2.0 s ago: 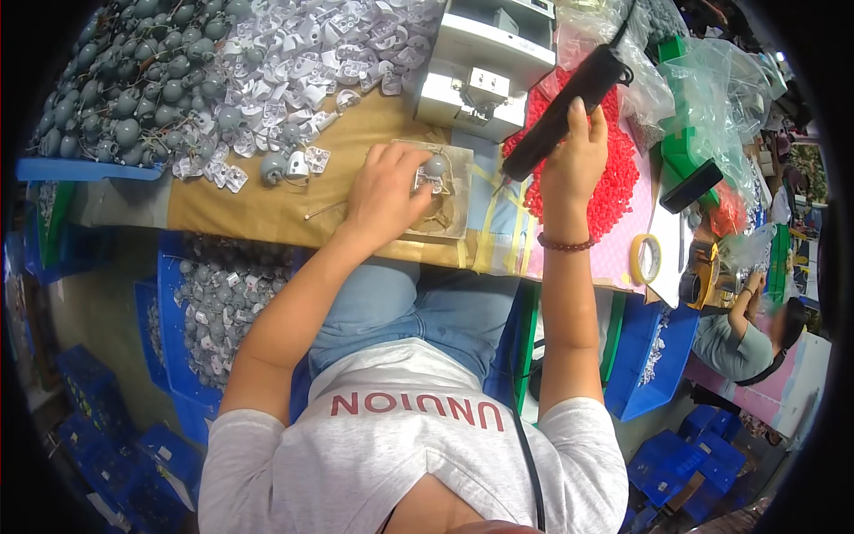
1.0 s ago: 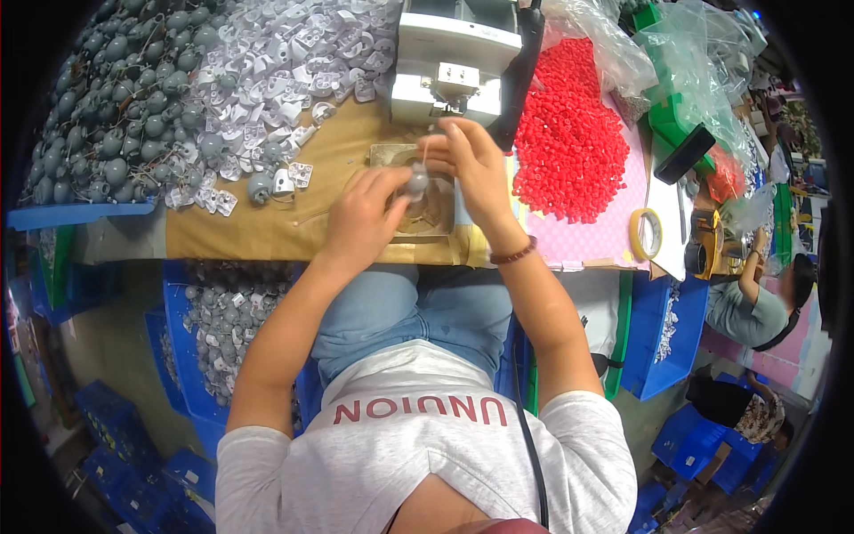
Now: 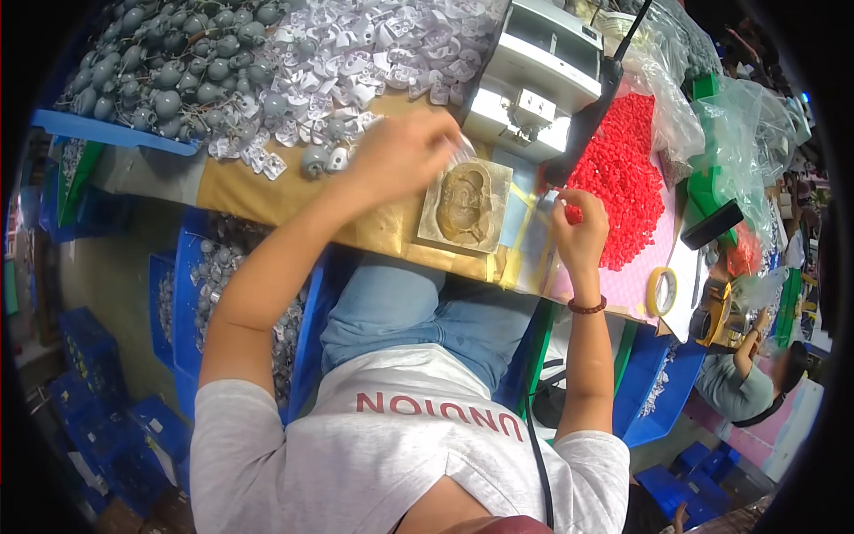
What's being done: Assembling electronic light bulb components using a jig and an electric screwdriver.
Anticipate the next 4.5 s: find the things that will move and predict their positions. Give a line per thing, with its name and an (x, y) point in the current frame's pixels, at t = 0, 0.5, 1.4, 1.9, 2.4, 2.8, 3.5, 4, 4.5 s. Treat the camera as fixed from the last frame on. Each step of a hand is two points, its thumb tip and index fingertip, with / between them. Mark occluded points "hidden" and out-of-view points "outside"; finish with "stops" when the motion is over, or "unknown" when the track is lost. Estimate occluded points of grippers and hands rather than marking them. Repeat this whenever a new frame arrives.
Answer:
grey ball with cord: (315, 160) (315, 160) (385, 204) (427, 274) (431, 224) (456, 235) (493, 252) (494, 241) hidden
white plastic housing: (460, 147) (464, 192) stops
left hand: (448, 149)/(449, 138) (466, 209)/(471, 174) (395, 157)/(397, 168) (459, 234)/(461, 228) (444, 219)/(441, 206) (449, 230)/(454, 218) (444, 222)/(468, 194) stops
right hand: (557, 203)/(561, 198) (481, 196)/(480, 184) (483, 198)/(494, 157) (484, 229)/(474, 210) (480, 211)/(473, 193) (480, 218)/(469, 198) (511, 234)/(507, 207) (478, 263)/(474, 234) (527, 203)/(521, 185)

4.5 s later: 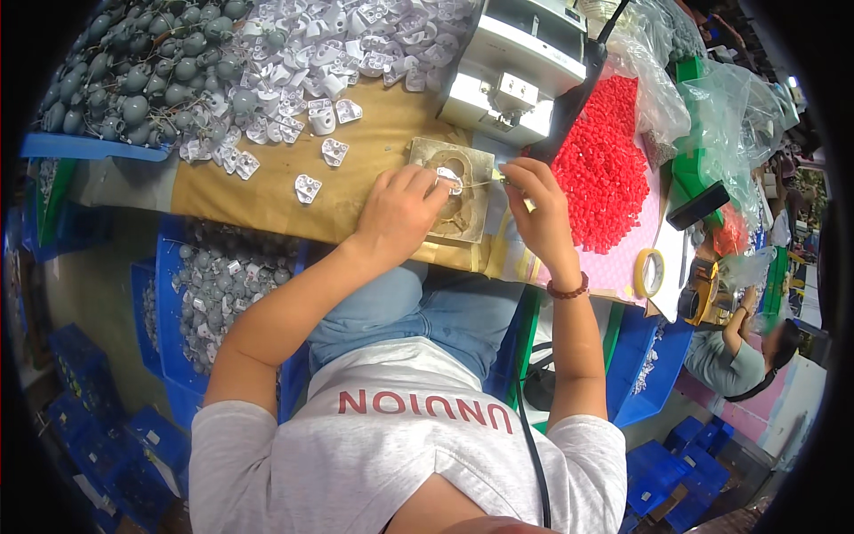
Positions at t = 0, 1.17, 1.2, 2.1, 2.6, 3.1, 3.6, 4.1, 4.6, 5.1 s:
black electric screwdriver: (572, 104) (572, 104) (572, 104) (683, 125) (582, 34) (568, 91) (571, 100) (556, 127) (569, 125) (573, 94)
left hand: (428, 209)/(449, 185) (429, 205)/(443, 187) (431, 203)/(444, 183) (445, 191)/(453, 167) (448, 189)/(452, 165) (448, 190)/(448, 169) (448, 191)/(447, 167) (444, 190)/(451, 168) (445, 190)/(448, 161) (447, 194)/(451, 168)
right hand: (511, 191)/(505, 172) (458, 184)/(460, 151) (458, 182)/(461, 148) (645, 86)/(694, 73) (528, 31)/(563, 5) (478, 111)/(510, 79) (471, 123)/(510, 84) (454, 150)/(481, 121) (487, 129)/(529, 89) (509, 153)/(519, 139)

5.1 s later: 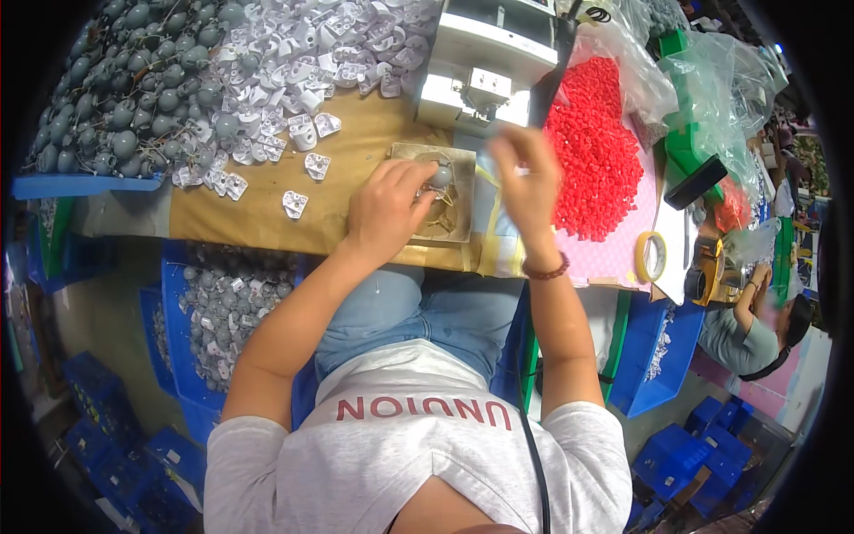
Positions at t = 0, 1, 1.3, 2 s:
white plastic housing: (294, 204) (295, 204) (312, 191) (424, 181)
left hand: (430, 196)/(431, 170) (295, 228)/(290, 200) (321, 212)/(324, 197) (350, 160)/(336, 126)
right hand: (488, 148)/(496, 133) (507, 185)/(502, 179) (505, 181)/(502, 176) (440, 195)/(437, 187)

